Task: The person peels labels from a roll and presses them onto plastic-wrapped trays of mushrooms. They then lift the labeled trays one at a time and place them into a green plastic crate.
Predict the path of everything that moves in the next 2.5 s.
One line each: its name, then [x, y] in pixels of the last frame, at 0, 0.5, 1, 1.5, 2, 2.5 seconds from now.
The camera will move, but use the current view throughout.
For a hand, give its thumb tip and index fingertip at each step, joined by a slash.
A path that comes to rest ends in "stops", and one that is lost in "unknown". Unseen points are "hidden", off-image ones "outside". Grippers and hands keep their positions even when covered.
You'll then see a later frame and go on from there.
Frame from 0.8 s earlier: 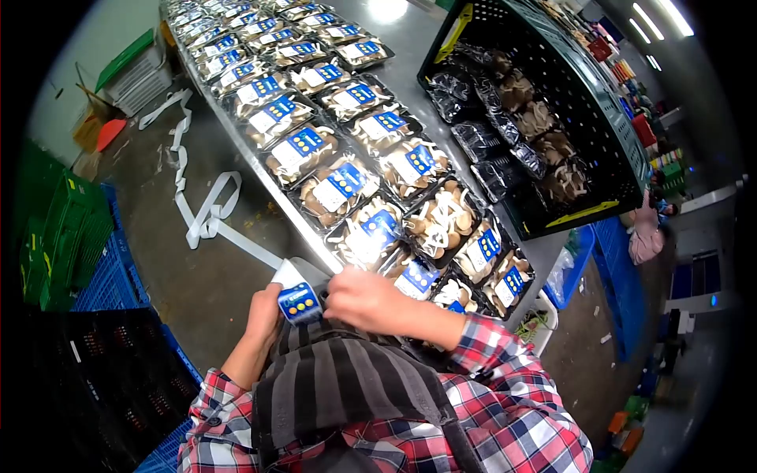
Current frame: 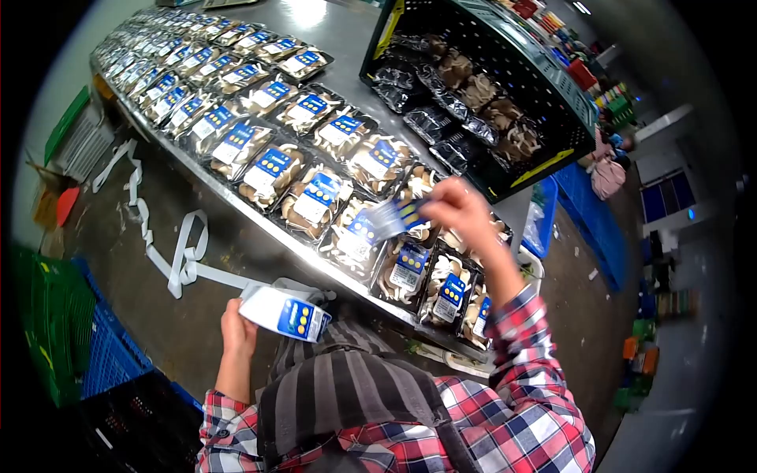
label roll with trailing white backing strip: [270, 310] [286, 306] [287, 307] [275, 274] [267, 231] [258, 252]
blue and white label: [396, 218] [424, 205] stops
blue and white label: [300, 319] [293, 310] [286, 300] [279, 290] [279, 235] [349, 164]
plastic-wrapped mushroom tray: [457, 154] [457, 154] [456, 148] [418, 127] [338, 118] [338, 118]
left hand: [240, 298]/[250, 295] [268, 296]/[278, 308] [275, 306]/[287, 314] [267, 286]/[272, 292] [263, 226]/[277, 235] [239, 243]/[249, 244]
right hand: [426, 214]/[428, 208] [432, 195]/[439, 187] [453, 170]/[460, 141] [459, 120]/[451, 125] [290, 220]/[287, 203] [368, 150]/[367, 150]

